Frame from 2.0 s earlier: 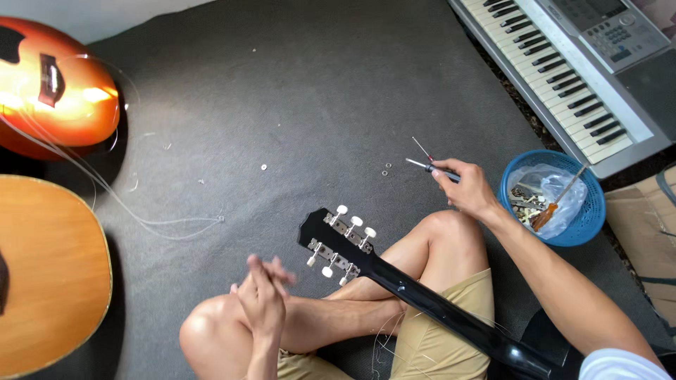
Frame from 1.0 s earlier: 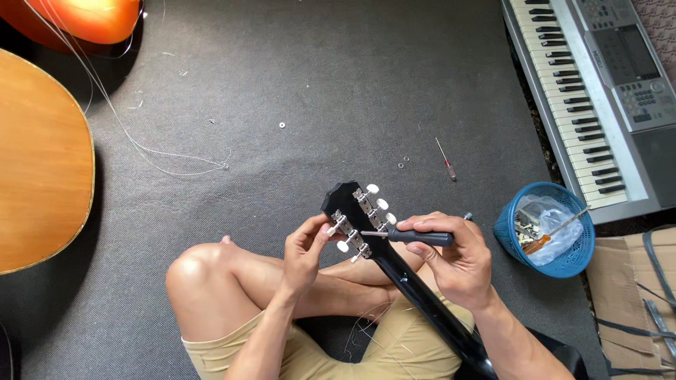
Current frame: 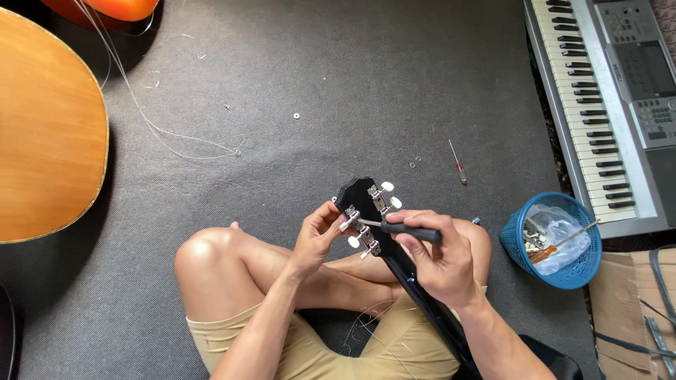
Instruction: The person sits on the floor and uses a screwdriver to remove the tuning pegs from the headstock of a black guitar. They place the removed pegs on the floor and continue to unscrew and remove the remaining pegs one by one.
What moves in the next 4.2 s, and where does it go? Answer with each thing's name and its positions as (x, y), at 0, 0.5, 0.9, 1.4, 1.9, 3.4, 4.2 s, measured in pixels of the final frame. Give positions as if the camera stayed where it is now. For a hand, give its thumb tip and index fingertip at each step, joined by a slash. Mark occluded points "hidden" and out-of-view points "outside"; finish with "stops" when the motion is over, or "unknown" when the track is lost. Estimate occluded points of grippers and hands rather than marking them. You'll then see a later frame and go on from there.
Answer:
black-handled screwdriver: (401, 229) (381, 237) (375, 243) (376, 237) (369, 232) (375, 242) (378, 241)
black guitar: (387, 245) (383, 253) stops
left hand: (345, 216)/(349, 215) (340, 223)/(344, 220) (350, 235)/(345, 223) (351, 230)/(342, 223) stops
right hand: (403, 233)/(407, 225) (384, 246)/(397, 232) (387, 259)/(399, 256) (385, 248)/(398, 243) (396, 243)/(381, 242) (381, 255)/(397, 246) (393, 257)/(404, 254)

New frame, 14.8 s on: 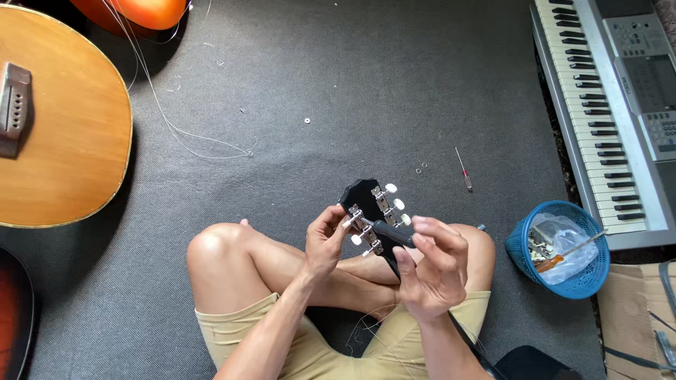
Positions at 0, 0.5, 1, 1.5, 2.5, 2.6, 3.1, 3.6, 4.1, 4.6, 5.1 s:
black-handled screwdriver: (388, 230) (391, 229) (388, 229) (387, 231) (389, 228) (388, 229) (388, 230) (388, 228) (454, 206) (419, 202) (434, 204)
black guitar: (388, 250) (390, 249) (389, 249) (388, 250) (389, 247) (389, 247) (389, 248) (389, 248) (392, 248) (393, 246) (379, 209)
right hand: (400, 250)/(418, 240) (412, 249)/(420, 240) (407, 245)/(419, 238) (401, 245)/(412, 244) (413, 247)/(421, 240) (405, 245)/(420, 242) (406, 245)/(420, 238) (406, 245)/(415, 236) (479, 214)/(495, 203) (417, 197)/(415, 186) (375, 226)/(366, 220)

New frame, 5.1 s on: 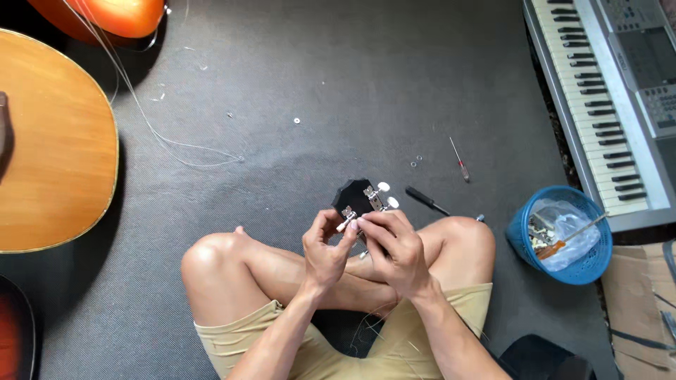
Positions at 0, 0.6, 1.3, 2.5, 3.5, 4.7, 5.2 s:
black guitar: (369, 213) (360, 203) (377, 228) stops
tuning peg with white knob: (344, 224) (343, 223) (361, 243) (338, 235) (407, 167) (284, 120) (286, 117)
small metal tuner post: hidden hidden (338, 229) (325, 240) (277, 127) (276, 116) (281, 118)
left hand: (353, 224)/(345, 219) (342, 222)/(347, 216) (331, 242)/(333, 232) (325, 248)/(322, 238) (276, 132)/(274, 128) (276, 121)/(274, 122) (266, 117)/(272, 123)
right hand: (368, 229)/(358, 223) (354, 223)/(353, 223) (359, 250)/(364, 249) (338, 231)/(339, 223) (409, 170)/(403, 163) (285, 119)/(286, 115) (332, 101)/(330, 96)

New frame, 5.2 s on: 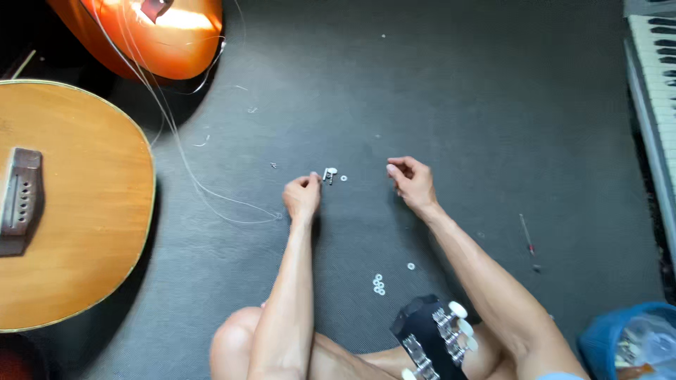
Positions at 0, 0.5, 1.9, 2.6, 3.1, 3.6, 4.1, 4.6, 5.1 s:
black-handled screwdriver: hidden (490, 299) outside outside outside outside outside outside outside
black guitar: (445, 364) (445, 364) outside outside outside (437, 370) (437, 367) (434, 360) (444, 374)
left hand: (312, 175)/(317, 180) (368, 205)/(377, 210) outside outside outside outside outside outside outside
right hand: (389, 168)/(387, 162) (483, 308)/(496, 293) outside outside outside outside outside outside outside

